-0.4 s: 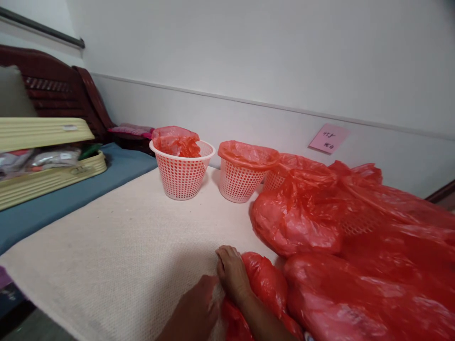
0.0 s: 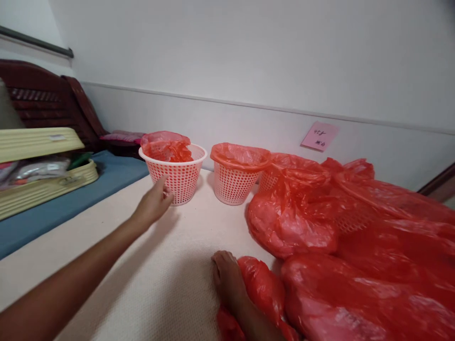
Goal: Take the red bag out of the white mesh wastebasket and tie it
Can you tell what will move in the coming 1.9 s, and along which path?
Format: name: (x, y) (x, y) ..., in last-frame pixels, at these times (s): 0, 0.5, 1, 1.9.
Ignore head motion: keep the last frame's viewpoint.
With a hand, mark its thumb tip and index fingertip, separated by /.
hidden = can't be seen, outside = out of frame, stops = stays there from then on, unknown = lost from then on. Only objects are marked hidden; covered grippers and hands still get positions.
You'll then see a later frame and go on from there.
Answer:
white mesh wastebasket with red bag inside: (174, 172) (174, 172) (186, 160) (188, 162)
left hand: (173, 193)/(170, 178) (170, 172)/(163, 165) (186, 162)/(175, 158) (187, 170)/(182, 154)

